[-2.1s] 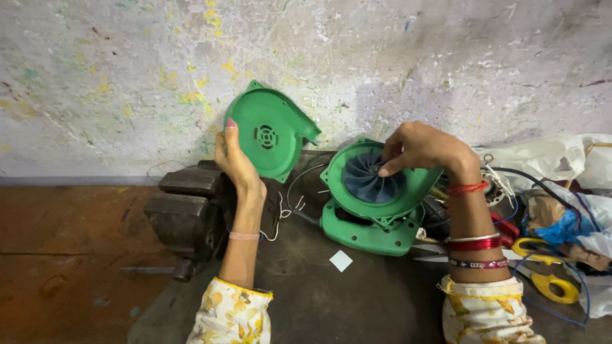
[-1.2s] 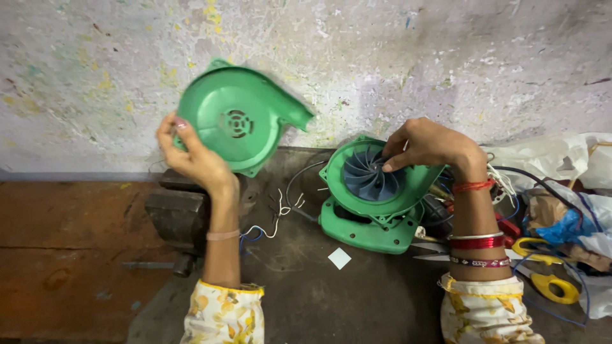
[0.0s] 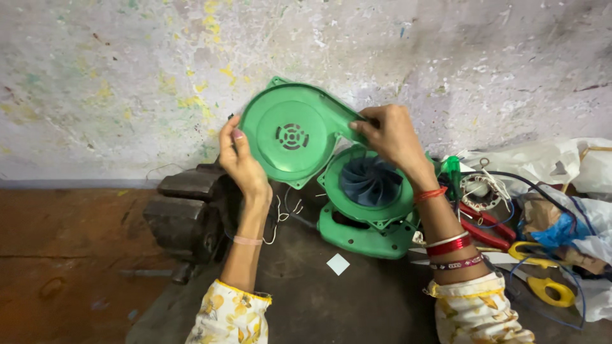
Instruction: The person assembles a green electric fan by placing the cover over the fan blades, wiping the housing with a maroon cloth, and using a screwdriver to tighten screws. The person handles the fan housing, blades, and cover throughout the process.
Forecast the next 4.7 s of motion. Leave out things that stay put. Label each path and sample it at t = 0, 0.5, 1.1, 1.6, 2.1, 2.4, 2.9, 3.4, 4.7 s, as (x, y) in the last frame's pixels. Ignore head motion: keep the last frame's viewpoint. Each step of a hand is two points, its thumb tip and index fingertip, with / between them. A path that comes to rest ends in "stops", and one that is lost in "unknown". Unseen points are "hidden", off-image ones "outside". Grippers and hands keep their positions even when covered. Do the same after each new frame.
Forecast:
green fan cover with vent: (292, 134) (362, 94) (380, 118) (428, 126) (435, 150) (426, 170) (418, 193) stops
green fan housing with handle: (370, 206) (373, 199) (357, 201) (357, 202) (327, 207) (325, 205) (332, 207) (345, 207) (348, 210)
dark blue fan blade wheel: (370, 181) (370, 181) (370, 181) (370, 181) (370, 181) (370, 181) (370, 181) (370, 181) (348, 183)
left hand: (237, 129)/(239, 114) (398, 226)/(383, 215) (324, 210)/(330, 191) (329, 169)/(323, 167) (303, 165)/(309, 163) (300, 163)/(306, 163) (306, 166)/(312, 162) (318, 164)/(310, 156) (335, 206)/(333, 173)
right hand: (355, 124)/(363, 124) (429, 97)/(430, 95) (447, 112)/(450, 111) (504, 119)/(511, 113) (506, 135)/(510, 131) (488, 149)/(489, 145) (461, 158)/(458, 153) (442, 129)/(441, 120) (379, 208)/(344, 160)

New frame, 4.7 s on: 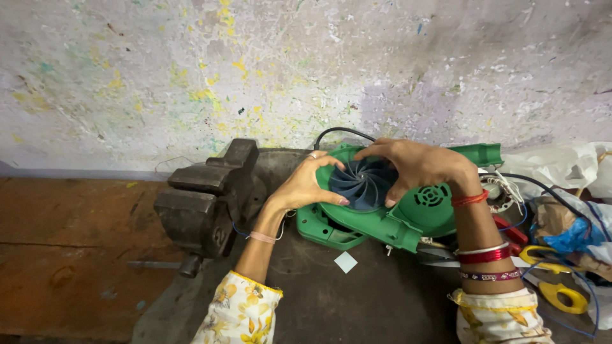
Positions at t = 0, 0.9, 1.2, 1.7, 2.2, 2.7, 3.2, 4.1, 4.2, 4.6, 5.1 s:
left hand: (344, 205)/(342, 172) (341, 200)/(340, 164) (341, 202)/(335, 170) (341, 202)/(342, 171) (339, 200)/(342, 158) (344, 204)/(347, 161) (342, 205)/(346, 158) (339, 188)/(344, 160) (332, 181)/(343, 159) (337, 168)/(340, 156) (338, 166)/(341, 155)
right hand: (390, 208)/(355, 159) (390, 205)/(363, 158) (391, 196)/(351, 143) (395, 198)/(357, 145) (391, 205)/(367, 151) (393, 189)/(357, 151) (389, 201)/(369, 149) (402, 185)/(370, 147) (401, 185)/(373, 149) (391, 173)/(364, 142) (384, 168)/(369, 144)

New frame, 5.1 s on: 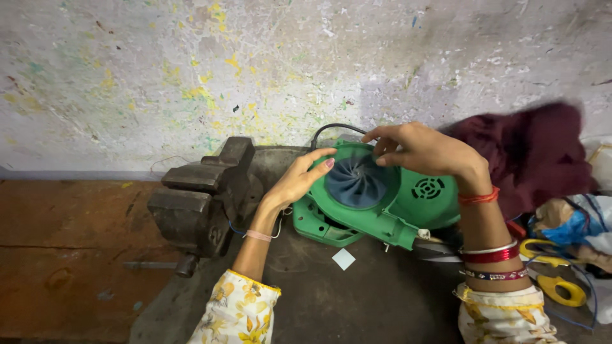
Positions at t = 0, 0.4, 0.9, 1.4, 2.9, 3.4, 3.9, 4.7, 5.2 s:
green fan housing with handle: (352, 207) (353, 205) (353, 204) (352, 204) (338, 207) (320, 215) (334, 208) (315, 215) (331, 229)
maroon cloth: (531, 158) (531, 158) (519, 168) (532, 101) (475, 162) (465, 166) (459, 169) (457, 179) (458, 183)
left hand: (333, 163)/(336, 152) (335, 165)/(337, 152) (335, 166)/(336, 153) (333, 163)/(336, 149) (314, 144)/(327, 137) (316, 151)/(319, 148) (324, 156)/(327, 151) (313, 151)/(322, 151) (301, 146)/(320, 152)
right hand: (380, 164)/(364, 139) (423, 133)/(418, 118) (493, 132)/(504, 124) (610, 39)/(598, 36) (371, 126)/(366, 112) (336, 210)/(334, 203) (411, 225)/(383, 213) (336, 208)/(322, 189) (324, 168)/(336, 154)

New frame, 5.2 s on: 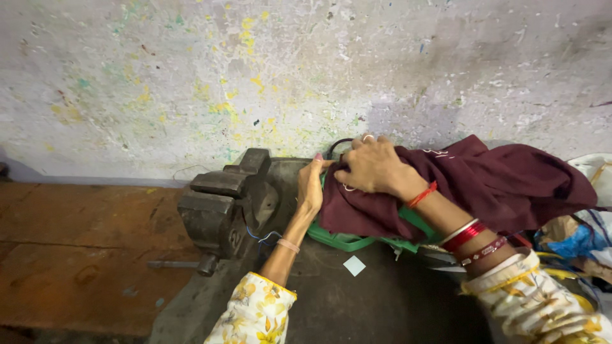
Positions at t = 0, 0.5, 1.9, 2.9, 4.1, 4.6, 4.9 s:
green fan housing with handle: (342, 236) (335, 231) (364, 213) (363, 219) (356, 214) stops
maroon cloth: (464, 189) (464, 187) (496, 180) (498, 186) (491, 191) (500, 195) (491, 196)
left hand: (316, 157)/(334, 163) (316, 156)/(333, 165) (353, 180)/(344, 157) (335, 172)/(331, 165) stops
right hand: (338, 177)/(349, 164) (338, 184)/(342, 181) (380, 147)/(387, 139) (410, 238)/(411, 201) (395, 238)/(391, 224) (440, 261)/(427, 252) (412, 249)/(395, 245)

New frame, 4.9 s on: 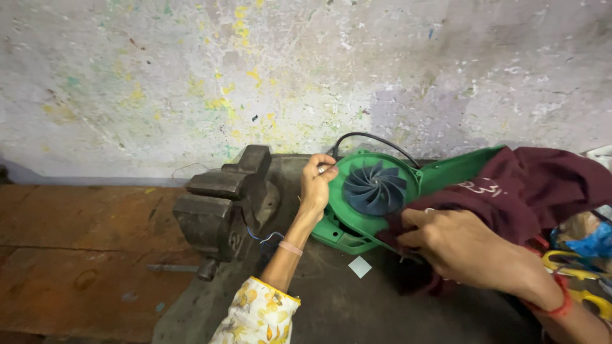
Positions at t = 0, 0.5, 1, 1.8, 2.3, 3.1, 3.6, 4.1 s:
green fan housing with handle: (363, 213) (360, 213) (357, 215) (350, 215) (353, 229) (369, 212) stops
maroon cloth: (507, 196) (468, 208) (491, 187) (489, 188) (484, 177) (509, 180) (519, 183) (520, 186)
left hand: (335, 169)/(334, 162) (336, 163)/(343, 159) (332, 159)/(341, 156) (317, 154)/(338, 159) (315, 153)/(337, 159) (348, 169)/(343, 160) (337, 169)/(337, 162) (335, 168)/(333, 163)
right hand: (420, 252)/(402, 248) (444, 161)/(416, 150) (343, 167)/(355, 161) (372, 152)/(373, 138) (346, 202)/(341, 205) (459, 141)/(435, 126) (415, 185)/(413, 174) (406, 232)/(391, 221)

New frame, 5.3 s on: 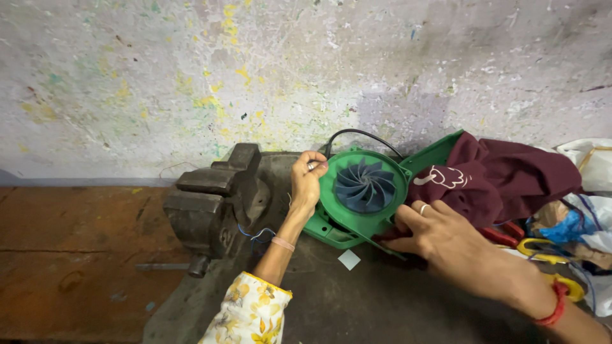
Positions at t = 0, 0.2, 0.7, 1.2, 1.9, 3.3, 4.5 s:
maroon cloth: (492, 183) (492, 183) (487, 183) (487, 183) (478, 187) (474, 200) (501, 158)
right hand: (421, 258)/(381, 242) (441, 245)/(400, 237) (413, 255)/(388, 239) (417, 244)/(404, 234) (466, 212)/(445, 206) (469, 159)/(450, 143) (527, 141)/(541, 127)

